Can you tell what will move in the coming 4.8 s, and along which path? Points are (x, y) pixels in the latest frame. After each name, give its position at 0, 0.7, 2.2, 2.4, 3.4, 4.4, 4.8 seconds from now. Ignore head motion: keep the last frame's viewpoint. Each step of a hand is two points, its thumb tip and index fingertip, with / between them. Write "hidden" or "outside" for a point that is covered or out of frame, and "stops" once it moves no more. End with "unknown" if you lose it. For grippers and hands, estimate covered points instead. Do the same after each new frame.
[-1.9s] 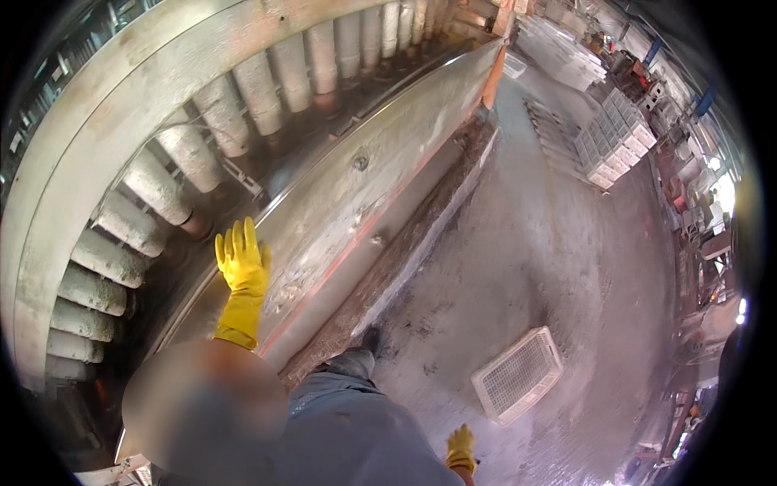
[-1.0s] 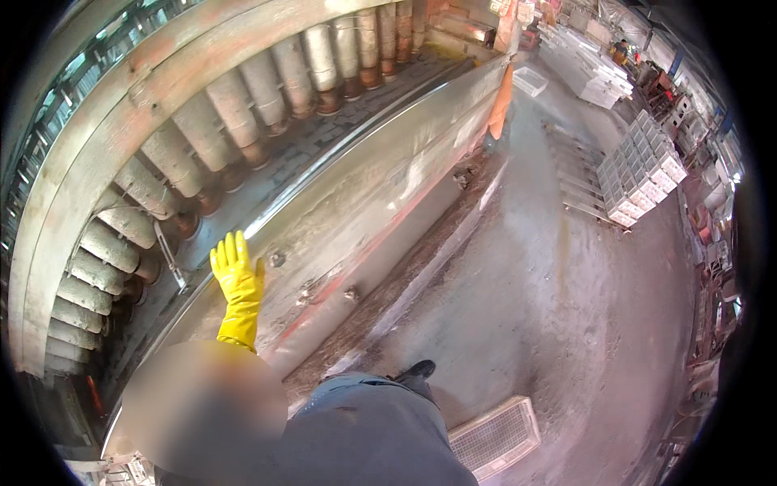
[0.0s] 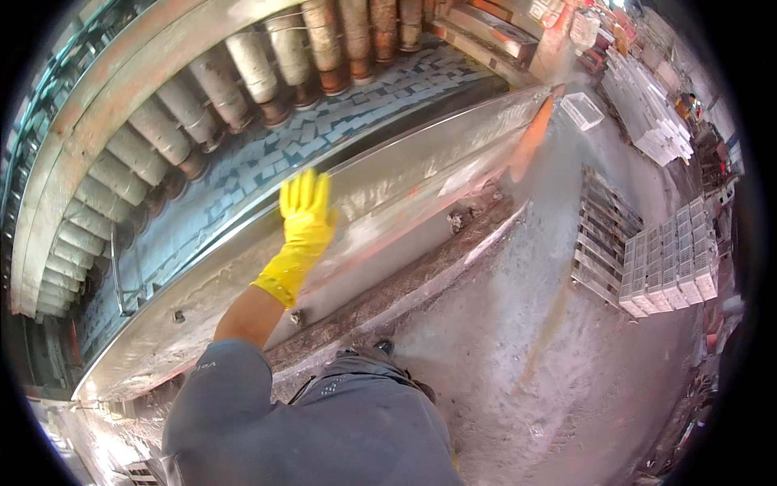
left hand: (331, 212)/(327, 180) (402, 329)/(396, 321) (532, 161)/(528, 164) (548, 156)/(545, 159) (540, 116)/(530, 118) (472, 58)/(459, 63) (471, 65)/(464, 70)
right hand: (451, 430)/(449, 432) (527, 381)/(528, 384) (623, 259)/(619, 264) (614, 186)/(611, 191) (600, 161)/(599, 165) (605, 130)/(606, 135) (548, 71)/(546, 76)

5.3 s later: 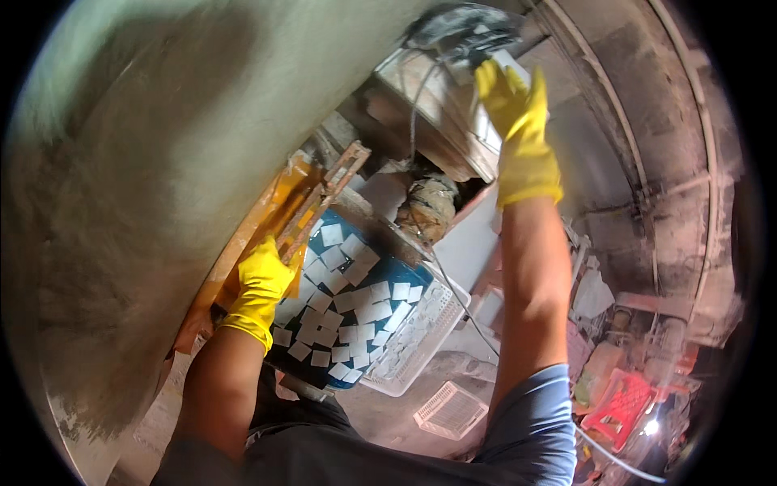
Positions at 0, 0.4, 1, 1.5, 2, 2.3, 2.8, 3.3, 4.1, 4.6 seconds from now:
black handheld electric air blower: (464, 30) (436, 86) (367, 460) (362, 464) (353, 454) (354, 452) (350, 454) (348, 455) (350, 454) (346, 448)
left hand: (297, 256)/(271, 238) (295, 253)/(276, 238) (296, 240)/(277, 222) (266, 278)/(243, 256) (266, 283)/(243, 260) (264, 281)/(244, 265) (264, 279)/(245, 263) (263, 277)/(242, 260) (253, 270)/(232, 248) (247, 263)/(226, 240)
right hand: (536, 71)/(502, 64) (527, 84)/(476, 75) (376, 464)/(373, 461) (365, 461)/(371, 465) (360, 447)/(365, 449) (361, 445)/(365, 448) (359, 447)/(364, 450) (357, 448)/(363, 452) (353, 450)/(351, 455) (349, 443)/(340, 450)

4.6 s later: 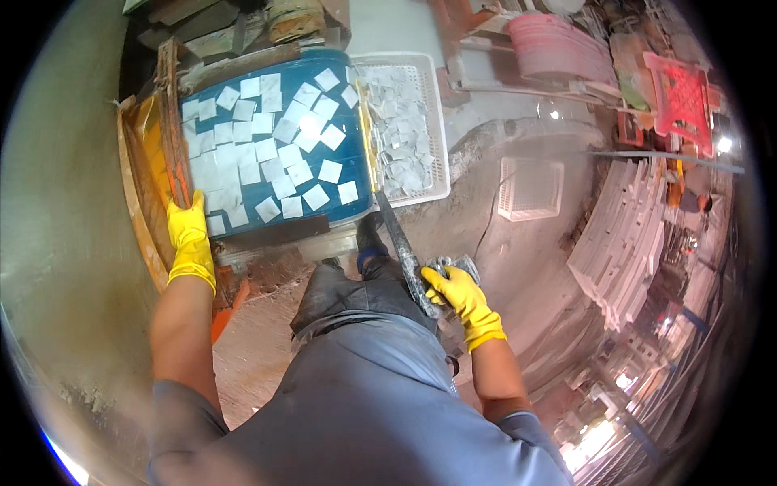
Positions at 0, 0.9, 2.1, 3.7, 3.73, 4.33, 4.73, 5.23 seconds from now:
black handheld electric air blower: (430, 279) (408, 185) hidden hidden hidden hidden hidden hidden
left hand: (199, 191)/(176, 195) (194, 197)/(168, 201) (213, 199)/(185, 204) (265, 246)/(235, 221) (275, 262)/(247, 237) (279, 367)/(274, 368) (268, 385)/(261, 384) (277, 410)/(280, 410)
right hand: (425, 271)/(428, 287) (396, 164)/(404, 183) unknown

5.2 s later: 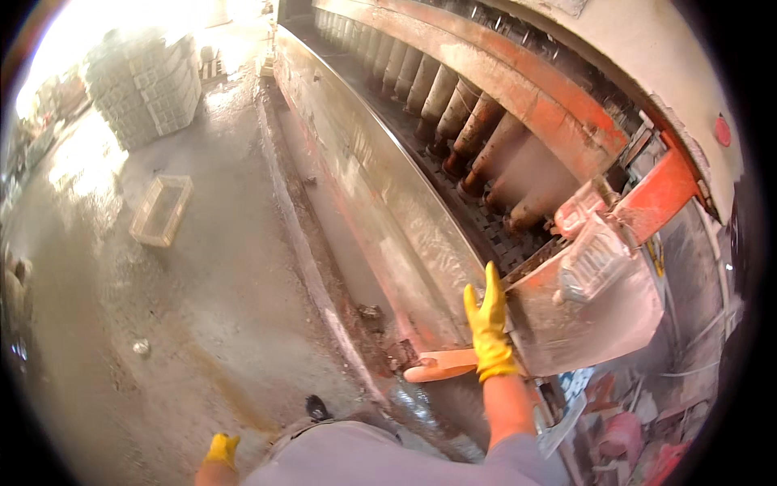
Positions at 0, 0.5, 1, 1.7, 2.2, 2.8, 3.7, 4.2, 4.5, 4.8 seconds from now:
left hand: (239, 437)/(229, 436) (228, 387)/(222, 390) (206, 286)/(197, 288) (194, 176)/(190, 179) (194, 175)/(190, 182) (184, 132)/(179, 138) (207, 98)/(202, 103) (278, 34)/(281, 29) (293, 35)/(293, 36) (294, 34)/(293, 35)
right hand: (470, 288)/(492, 266) (406, 192)/(432, 171) (368, 129)/(385, 124) (389, 123)/(392, 128) (317, 71)/(326, 63) (317, 56)/(323, 64) (327, 60)/(326, 69) (320, 51)/(317, 58) stops

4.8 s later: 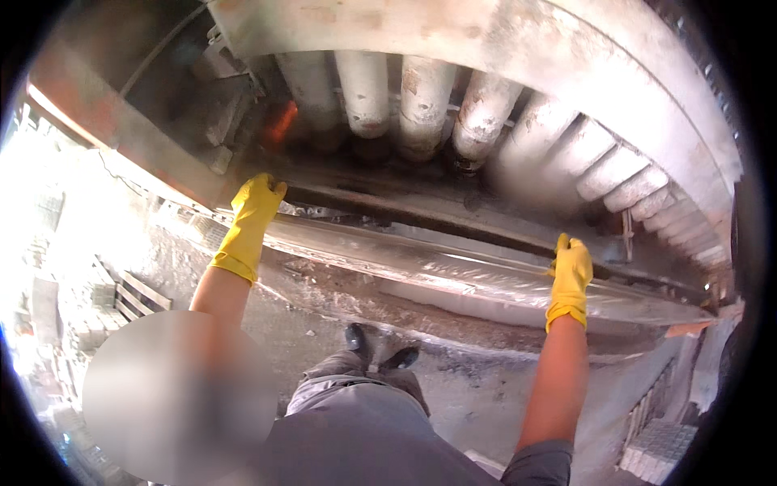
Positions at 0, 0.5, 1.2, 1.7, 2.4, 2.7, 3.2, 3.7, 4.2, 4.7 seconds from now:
left hand: (282, 185)/(271, 185) (295, 194)/(285, 186) (321, 164)/(316, 144) (334, 198)/(326, 164) (296, 236)/(289, 228) (278, 218)/(268, 212) (269, 209)/(258, 206) (269, 206)/(259, 204) stops
right hand: (563, 233)/(560, 249) (547, 241)/(552, 256) (514, 276)/(516, 275) (514, 285)/(516, 282) (536, 296)/(539, 297) (580, 286)/(579, 295) (587, 282)/(587, 287) (579, 277)/(593, 276) (578, 276)/(588, 275) (578, 273)/(586, 273)

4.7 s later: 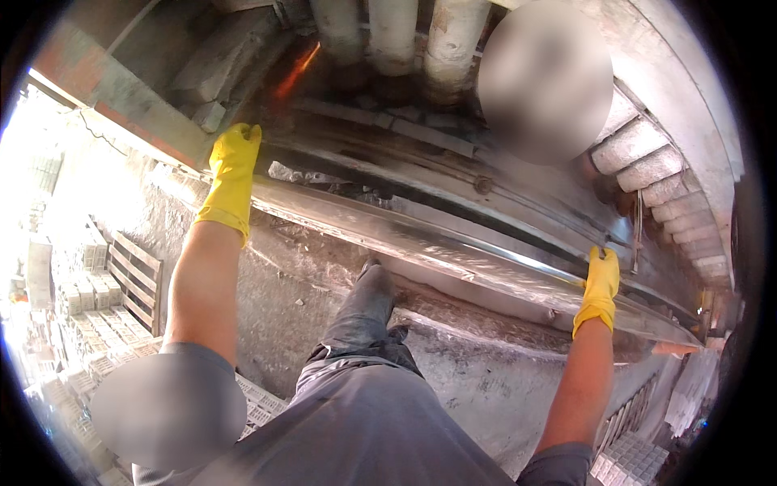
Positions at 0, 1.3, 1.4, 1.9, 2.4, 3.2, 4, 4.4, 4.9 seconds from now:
left hand: (258, 127)/(245, 128) (256, 114)/(243, 116) (254, 116)/(243, 119) (260, 137)/(249, 141) (304, 170)/(300, 144) (350, 128)/(347, 103) (370, 158)/(375, 127) (433, 318)/(465, 282) (452, 293)/(451, 260)
right hand: (596, 245)/(603, 248) (597, 227)/(606, 233) (596, 230)/(605, 235) (599, 244)/(605, 248) (562, 245)/(565, 240) (521, 292)/(521, 285) (519, 284)/(520, 277) (519, 283)/(521, 275) (518, 270)/(519, 268)

